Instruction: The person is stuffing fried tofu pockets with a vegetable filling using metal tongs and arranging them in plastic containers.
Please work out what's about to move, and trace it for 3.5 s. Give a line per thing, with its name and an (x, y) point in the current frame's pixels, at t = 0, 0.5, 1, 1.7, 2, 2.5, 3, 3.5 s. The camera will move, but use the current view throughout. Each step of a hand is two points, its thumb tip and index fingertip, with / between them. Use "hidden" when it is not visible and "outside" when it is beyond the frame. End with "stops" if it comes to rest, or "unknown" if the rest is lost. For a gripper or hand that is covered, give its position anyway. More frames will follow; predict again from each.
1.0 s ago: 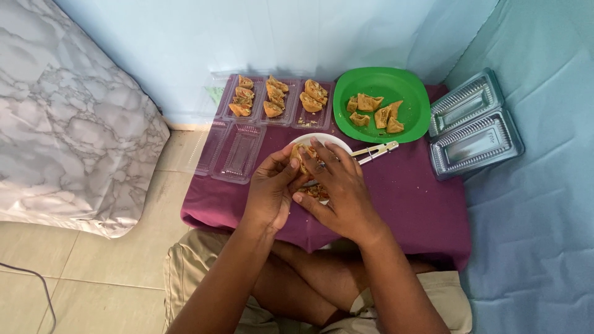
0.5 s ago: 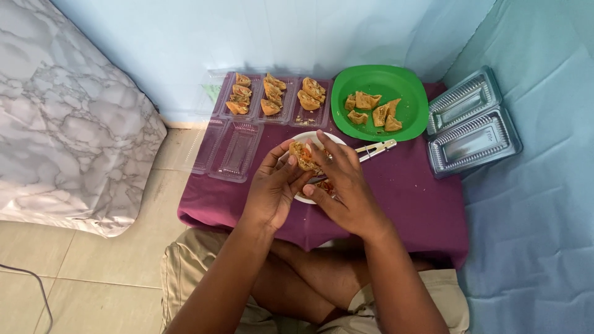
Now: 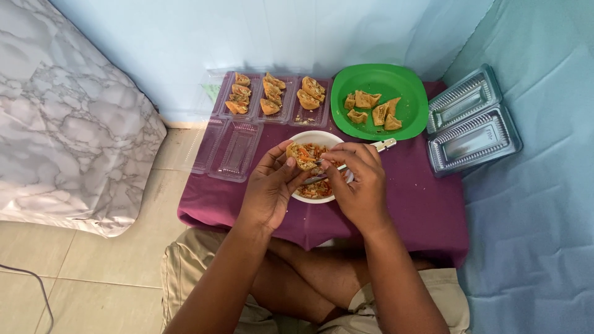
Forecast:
stuffed fried tofu pocket: (303, 156) (299, 155) (300, 157) (300, 157) (301, 159) (299, 140) (308, 96) (312, 81)
left hand: (291, 160)/(290, 142) (291, 160)/(291, 145) (294, 162)/(292, 148) (293, 164)/(292, 148) (295, 163)/(293, 145) (296, 149)/(288, 131) (302, 101)/(303, 88) (299, 86)/(305, 77)
right hand: (325, 163)/(322, 153) (302, 182)/(302, 151) (300, 184)/(301, 153) (306, 182)/(303, 159) (309, 180)/(310, 149) (341, 168)/(347, 141) (328, 107)/(327, 100) (332, 103)/(333, 97)

